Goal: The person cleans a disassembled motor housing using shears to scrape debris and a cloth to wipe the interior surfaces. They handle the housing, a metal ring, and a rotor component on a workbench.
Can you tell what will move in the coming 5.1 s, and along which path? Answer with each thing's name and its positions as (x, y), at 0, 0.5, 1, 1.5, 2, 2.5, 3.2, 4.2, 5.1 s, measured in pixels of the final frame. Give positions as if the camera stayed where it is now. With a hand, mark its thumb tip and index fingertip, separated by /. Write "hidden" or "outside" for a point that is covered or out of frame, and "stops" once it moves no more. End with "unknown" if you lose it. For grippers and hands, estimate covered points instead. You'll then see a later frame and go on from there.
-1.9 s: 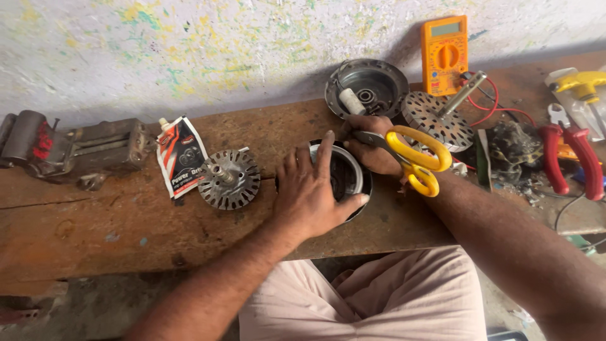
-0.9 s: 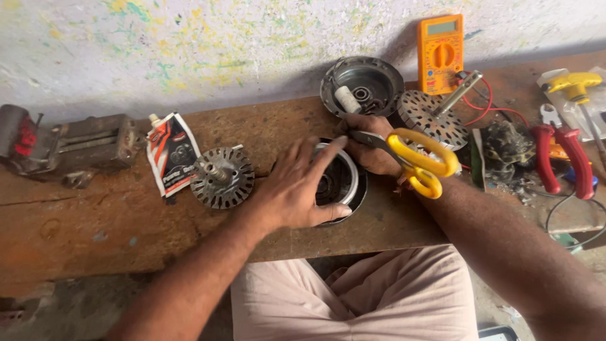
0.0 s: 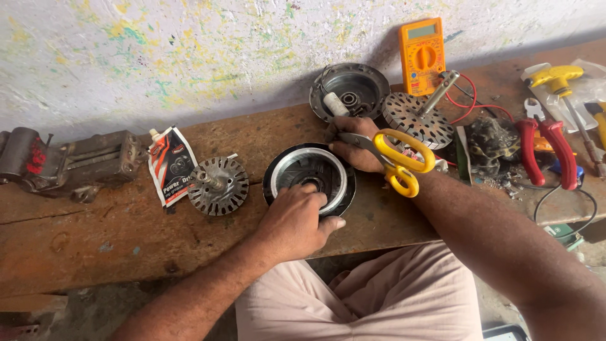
yellow-handled shears: (379, 151) (376, 150) (375, 156) (408, 150) (404, 138) (374, 173) (383, 151) (380, 155) (368, 169)
silver metal ring: (309, 183) (294, 158) (262, 118) (263, 125) stops
dark round shallow motor housing: (309, 184) (310, 186) (308, 185) (314, 184) (315, 188) (320, 188) stops
left hand: (342, 225)/(322, 203) (300, 160)/(297, 167) (295, 129)/(278, 128) (290, 159)/(281, 145) (276, 165)/(283, 151) stops
right hand: (332, 147)/(330, 139) (334, 147)/(330, 138) (335, 149)/(334, 141) (331, 134)/(343, 142) (334, 152)/(332, 147) (325, 163)/(324, 160) (334, 169)/(320, 162) (331, 171)/(324, 165) (318, 182)/(307, 175)

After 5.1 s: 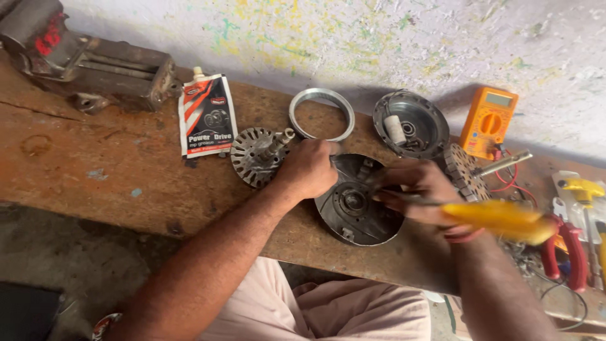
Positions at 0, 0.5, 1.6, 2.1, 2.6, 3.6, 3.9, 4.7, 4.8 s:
yellow-handled shears: (443, 207) (436, 197) (437, 183) (429, 191) (448, 188) (404, 144) (330, 134) (308, 217) (314, 210)
dark round shallow motor housing: (359, 200) (358, 199) (359, 203) (357, 203) (359, 203) (372, 199) (372, 199) (363, 195) (363, 195)
left hand: (328, 165)/(339, 151) (326, 167)/(336, 152) (329, 167)/(339, 153) (328, 167)/(338, 157) (329, 165)/(340, 150) (399, 191)/(403, 165) (361, 158)/(363, 147) (337, 206)/(347, 192) (343, 203)/(351, 189)
right hand: (380, 199)/(370, 187) (364, 193)/(363, 183) (362, 189)/(364, 180) (364, 192)/(364, 182) (364, 191)/(365, 182) (371, 213)/(371, 196) (393, 175)/(388, 165) (379, 169)/(381, 155) (379, 171)/(382, 155)

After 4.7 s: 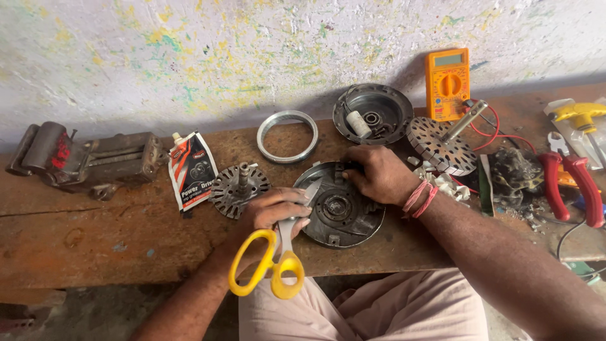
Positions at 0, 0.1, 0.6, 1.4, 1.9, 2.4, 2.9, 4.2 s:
yellow-handled shears: (282, 242) (287, 233) (294, 219) (283, 220) (246, 221) (266, 238) (263, 240) (267, 230)
left hand: (309, 223)/(312, 209) (314, 219)/(315, 205) (313, 205)/(312, 195) (305, 205)/(305, 194) (294, 204)/(291, 198) (289, 216)/(288, 209) (294, 212)/(300, 201) (293, 206)/(287, 193)

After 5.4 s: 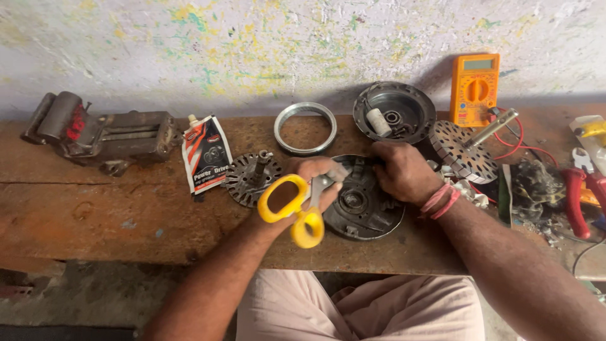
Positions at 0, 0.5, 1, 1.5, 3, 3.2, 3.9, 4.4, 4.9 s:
yellow-handled shears: (310, 196) (322, 200) (301, 186) (323, 188) (307, 163) (315, 175) (339, 140) (452, 147) (408, 196)
dark round shallow motor housing: (358, 198) (358, 202) (356, 201) (359, 202) (357, 203) (359, 205) (356, 208) (352, 207) (349, 208)
left hand: (340, 186)/(340, 174) (334, 190)/(328, 183) (327, 186)/(325, 179) (341, 184)/(337, 175) (337, 176)/(333, 168) (337, 182)/(330, 178) (354, 163)/(342, 151) (358, 159)/(347, 147) (327, 171)/(333, 164)
right hand: (376, 170)/(370, 157) (374, 172)/(366, 158) (373, 171)/(366, 157) (375, 173)/(365, 156) (374, 174)/(364, 156) (376, 173)/(364, 155) (369, 166)/(370, 152) (377, 169)/(376, 161) (366, 197)/(351, 183)

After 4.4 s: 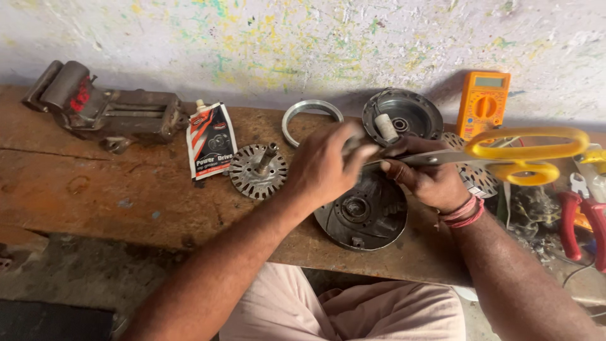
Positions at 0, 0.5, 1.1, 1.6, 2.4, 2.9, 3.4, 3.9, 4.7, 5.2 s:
yellow-handled shears: (469, 157) (419, 201) (422, 204) (421, 198) (428, 199) (440, 189) (412, 191) (425, 185) (431, 176) (404, 186)
left hand: (373, 159)/(363, 146) (336, 167)/(343, 162) stops
right hand: (389, 172)/(389, 163) (376, 198)/(362, 182) (372, 204)/(368, 194) (372, 199)/(362, 189) (378, 199)/(368, 190) (377, 197)/(368, 188) (369, 195)/(361, 190) (367, 191)/(362, 182) (370, 185)/(374, 178) (359, 187)/(368, 179)

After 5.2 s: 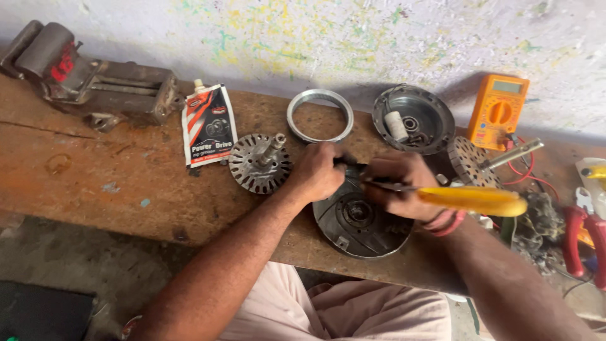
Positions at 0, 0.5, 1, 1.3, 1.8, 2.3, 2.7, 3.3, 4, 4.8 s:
yellow-handled shears: (421, 192) (426, 215) (405, 218) (412, 222) (447, 187) (450, 201) (449, 203) (442, 199) (450, 192) (447, 189)
left hand: (344, 167)/(350, 162) (339, 179)/(336, 161) (340, 170)/(340, 158) (341, 170)/(339, 157) (342, 171)/(341, 162) (347, 177)/(341, 164) (347, 171)/(345, 162) (346, 171)/(343, 164) stops
right hand: (372, 189)/(381, 181) (377, 199)/(381, 191) (374, 209)/(379, 202) (370, 205)/(370, 195) (384, 197)/(380, 190) (390, 206)/(385, 198) (386, 209)/(376, 198) (385, 204)/(376, 195) (388, 207)/(378, 197) (398, 199)/(398, 193)

